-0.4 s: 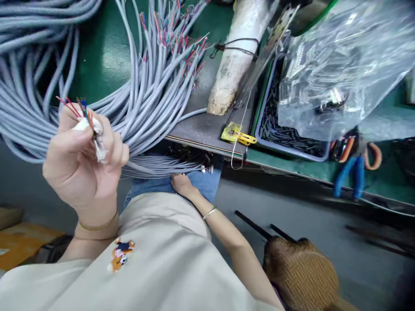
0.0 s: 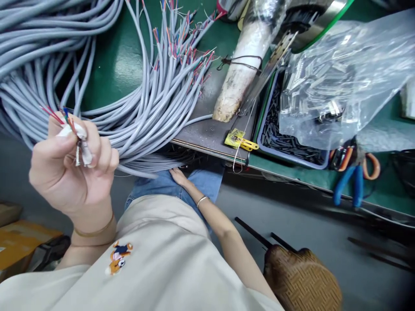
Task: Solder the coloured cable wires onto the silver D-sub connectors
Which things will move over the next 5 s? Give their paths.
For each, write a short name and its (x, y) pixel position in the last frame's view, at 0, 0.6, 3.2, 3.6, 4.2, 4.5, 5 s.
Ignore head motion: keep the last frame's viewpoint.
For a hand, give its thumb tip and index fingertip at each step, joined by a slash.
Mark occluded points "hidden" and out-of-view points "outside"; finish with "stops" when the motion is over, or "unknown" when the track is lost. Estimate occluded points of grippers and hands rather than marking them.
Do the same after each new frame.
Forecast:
grey cable with stripped coloured wires: (73, 131) (125, 129) (207, 190) (206, 188) (208, 186) (221, 175) (181, 147)
clear plastic bag of connectors: (337, 82) (337, 82) (390, 25) (390, 27) (361, 53) (345, 67) (345, 67)
strand of solder wire: (240, 145) (240, 145) (240, 145) (240, 145) (240, 145) (240, 145) (288, 160)
left hand: (76, 133)/(83, 134) (133, 126)/(123, 130) (219, 191)/(204, 195) (217, 189)/(202, 193) (217, 186)/(206, 191) (228, 174)/(220, 180) (188, 149)/(180, 151)

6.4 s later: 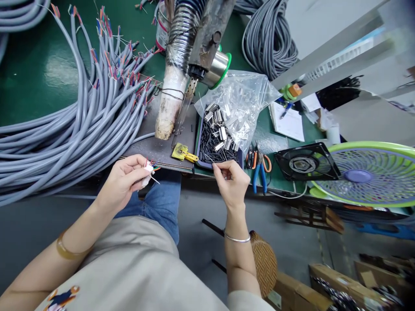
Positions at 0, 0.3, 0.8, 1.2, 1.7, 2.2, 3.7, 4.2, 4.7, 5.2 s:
grey cable with stripped coloured wires: (149, 170) (156, 171) (157, 165) (162, 167) (161, 168) (162, 167) (166, 172) (123, 193) (126, 195) (131, 195)
silver D-sub connector: hidden (219, 147) (243, 125) (193, 169) (187, 167) (185, 163) (180, 168) (194, 167) (190, 171) (188, 171)
strand of solder wire: (202, 154) (189, 143) stops
left hand: (156, 170)/(147, 173) (163, 170)/(155, 174) (165, 166)/(156, 170) (171, 169)/(162, 171) (173, 171)/(161, 172) (172, 170)/(161, 173) (178, 175)/(167, 177) (120, 188)/(124, 192) (123, 190)/(125, 196) (129, 196)/(130, 200)
right hand: (216, 164)/(216, 169) (223, 149)/(222, 155) (244, 130)/(248, 136) (198, 171)/(201, 174) (194, 168)/(198, 171) (190, 170)/(191, 173) (185, 174)/(188, 176) (196, 173)/(202, 174) (192, 174)/(197, 175) (190, 176)/(196, 177)

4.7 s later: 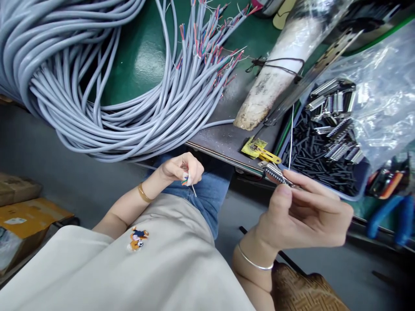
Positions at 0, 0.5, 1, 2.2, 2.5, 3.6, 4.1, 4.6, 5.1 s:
grey cable with stripped coloured wires: (186, 179) (192, 181) (217, 160) (241, 149) (242, 149) (235, 159) (239, 152) (242, 147) (243, 147)
silver D-sub connector: (276, 175) (270, 174) (272, 170) (257, 149) (262, 148) (278, 171) (254, 151) (257, 147) (261, 147)
left hand: (187, 175)/(182, 179) (192, 182)/(188, 185) (228, 161)/(212, 165) (250, 148)/(243, 155) (251, 153)/(242, 157) (248, 163)/(234, 165) (249, 153)/(236, 156) (254, 149)/(238, 153) (254, 147)/(239, 152)
right hand: (278, 180)/(290, 184) (272, 181)/(285, 185) (275, 180)/(285, 184) (260, 161)/(265, 167) (267, 161)/(272, 167) (282, 174)/(288, 184) (256, 165)/(260, 171) (258, 160)/(263, 167) (259, 158)/(264, 162)

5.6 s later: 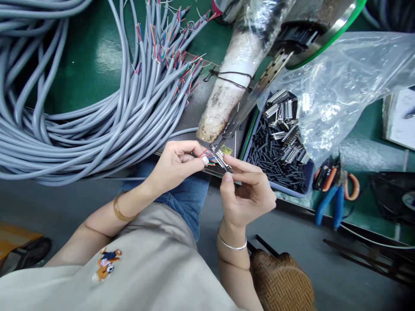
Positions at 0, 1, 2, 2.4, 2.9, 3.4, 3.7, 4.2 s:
left hand: (218, 162)/(203, 165) (211, 160)/(205, 164) (208, 171)/(202, 173) (208, 166)/(201, 170) (207, 159)/(203, 166) (209, 160)/(204, 166) (205, 163)/(201, 168) (206, 160)/(202, 165)
right hand: (222, 172)/(225, 178) (219, 166)/(222, 171) (219, 170)/(222, 173) (218, 170)/(221, 172) (218, 165)/(221, 168) (222, 166)/(223, 172) (219, 167)/(222, 173) (216, 162)/(219, 167)

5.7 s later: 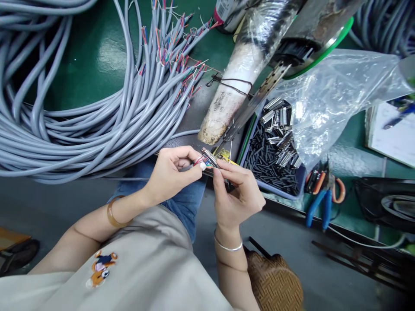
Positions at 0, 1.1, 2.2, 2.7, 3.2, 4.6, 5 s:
grey cable with stripped coloured wires: (202, 165) (202, 159) (204, 160) (204, 158) (206, 155) stops
left hand: (208, 169)/(201, 169) (206, 163)/(202, 162) (208, 162)/(204, 163) (207, 161)/(204, 162) (212, 157)/(202, 161) stops

